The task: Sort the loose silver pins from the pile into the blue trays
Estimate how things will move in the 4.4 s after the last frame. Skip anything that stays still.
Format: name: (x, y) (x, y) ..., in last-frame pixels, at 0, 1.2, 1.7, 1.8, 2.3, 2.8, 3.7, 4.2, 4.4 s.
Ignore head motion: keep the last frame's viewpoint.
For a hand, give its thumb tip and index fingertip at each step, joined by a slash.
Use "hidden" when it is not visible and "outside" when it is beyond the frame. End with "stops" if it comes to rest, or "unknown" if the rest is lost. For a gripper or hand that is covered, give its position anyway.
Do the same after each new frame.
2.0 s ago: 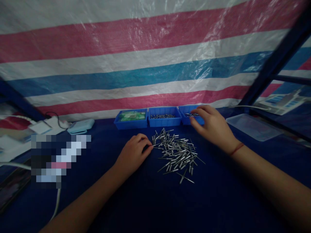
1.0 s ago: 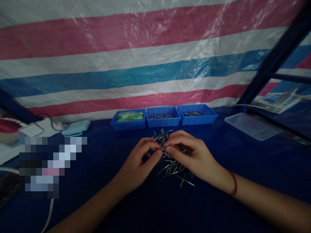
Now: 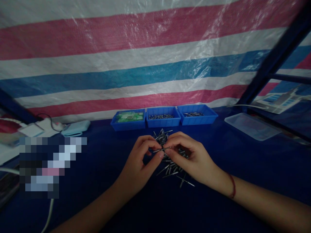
left hand: (160, 152)/(163, 150) (151, 145)/(154, 142) (152, 150)/(155, 149) (152, 149)/(154, 150) (152, 150)/(152, 151) (158, 152)/(159, 145) (158, 150)/(160, 149) stops
right hand: (168, 150)/(164, 149) (200, 111)/(200, 109) (184, 126)/(181, 124) (178, 134)/(175, 133) (167, 153)/(162, 152) (165, 153)/(162, 154) (162, 155)/(160, 157) (166, 150)/(165, 151) (167, 149)/(166, 149)

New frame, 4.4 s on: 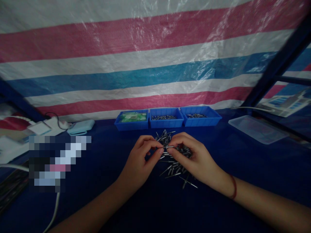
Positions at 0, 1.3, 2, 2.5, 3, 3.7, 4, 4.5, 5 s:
silver pin: hidden hidden (165, 159) (167, 151) (170, 151) (167, 150) (169, 147) (172, 146) hidden
left hand: (161, 149)/(164, 149) (184, 201)/(195, 194) (160, 159)/(158, 160) (166, 155)/(166, 152) (165, 151)/(166, 152) (163, 151)/(166, 151) (163, 150)/(165, 149) (163, 146)/(165, 147) (153, 138)/(156, 136)
right hand: (171, 149)/(170, 149) (187, 130)/(183, 130) (178, 154)/(177, 157) (173, 154)/(169, 157) (171, 153)/(173, 167) (168, 156)/(167, 157) (171, 152)/(169, 148) (179, 144)/(180, 149) (200, 113)/(198, 112)

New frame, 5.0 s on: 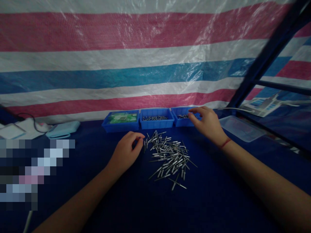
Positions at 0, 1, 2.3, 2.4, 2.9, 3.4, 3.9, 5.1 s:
left hand: (143, 140)/(146, 138) (143, 148)/(144, 151) (154, 154)/(157, 151) (152, 154)/(156, 150) (154, 154)/(154, 151) (150, 149)/(154, 145) (144, 146)/(146, 145) (158, 157)/(161, 157)
right hand: (189, 114)/(188, 113) (168, 141)/(163, 139) (161, 151)/(158, 149) (160, 151)/(158, 150) (159, 154)/(155, 156) (192, 112)/(193, 113) (177, 128)/(175, 125) (158, 153)/(156, 153)

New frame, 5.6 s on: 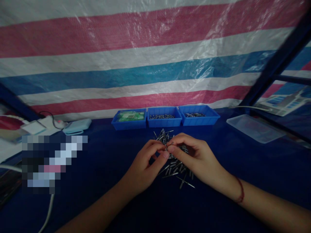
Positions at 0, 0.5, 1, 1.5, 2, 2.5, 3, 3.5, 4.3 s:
silver pin: (166, 150) (166, 149) (162, 148) (166, 137) hidden hidden hidden hidden hidden
silver pin: hidden hidden hidden hidden (163, 153) (165, 155) (163, 154) (161, 147) (165, 150)
left hand: (166, 153)/(171, 153) (167, 153)/(169, 152) (163, 151)/(164, 149) (160, 147)/(159, 146) (162, 154)/(162, 152) (162, 156)/(161, 154) (159, 151)/(160, 152) (156, 145)/(159, 146) (166, 154)/(169, 158)
right hand: (169, 147)/(168, 150) (170, 148)/(165, 149) (171, 147)/(165, 147) (175, 138)/(172, 143) (195, 115)/(196, 107) (177, 134)/(174, 129) (170, 146)/(166, 142) (167, 150)/(163, 148) (167, 151)/(164, 149)

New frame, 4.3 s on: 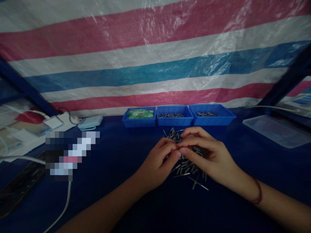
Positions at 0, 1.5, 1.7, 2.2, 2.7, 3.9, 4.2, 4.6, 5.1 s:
silver pin: (179, 148) (174, 150) (184, 131) hidden hidden hidden hidden hidden hidden
silver pin: hidden hidden hidden hidden (177, 157) (176, 147) (178, 148) (178, 149) (178, 146)
left hand: (180, 153)/(183, 157) (179, 151)/(174, 150) (180, 151)/(176, 147) (165, 154)/(173, 147) (173, 159)/(174, 156) (176, 149)/(177, 147) (177, 148)/(178, 149) (176, 148)/(177, 149) (175, 147)/(179, 146)
right hand: (182, 150)/(178, 148) (181, 149)/(175, 149) (195, 131)/(190, 133) (214, 113)/(212, 110) (190, 144)/(184, 140) (179, 153)/(179, 161) (178, 153)/(180, 163) (178, 155)/(178, 161) (179, 149)/(178, 153)

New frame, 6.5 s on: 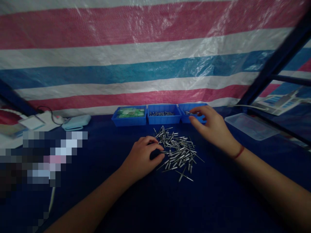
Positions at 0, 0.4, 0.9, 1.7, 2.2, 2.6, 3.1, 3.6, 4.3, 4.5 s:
silver pin: (166, 152) (164, 153) (164, 151) (164, 143) (164, 144) (167, 139) (200, 98) hidden hidden hidden
left hand: (162, 153)/(164, 150) (161, 151)/(160, 151) (160, 149)/(159, 150) (162, 144)/(163, 144) (160, 142)/(163, 142) (160, 143)/(163, 141) (161, 150)/(164, 147) (160, 151)/(161, 150) (163, 144)/(165, 145) (164, 145)/(167, 146)
right hand: (191, 117)/(189, 113) (172, 145)/(168, 141) (167, 155)/(163, 152) (165, 148)/(161, 149) (166, 147)/(162, 148) (171, 140)/(168, 139) (208, 103)/(203, 103) (192, 116)/(191, 109) (168, 145)/(164, 143) (169, 144)/(166, 144)

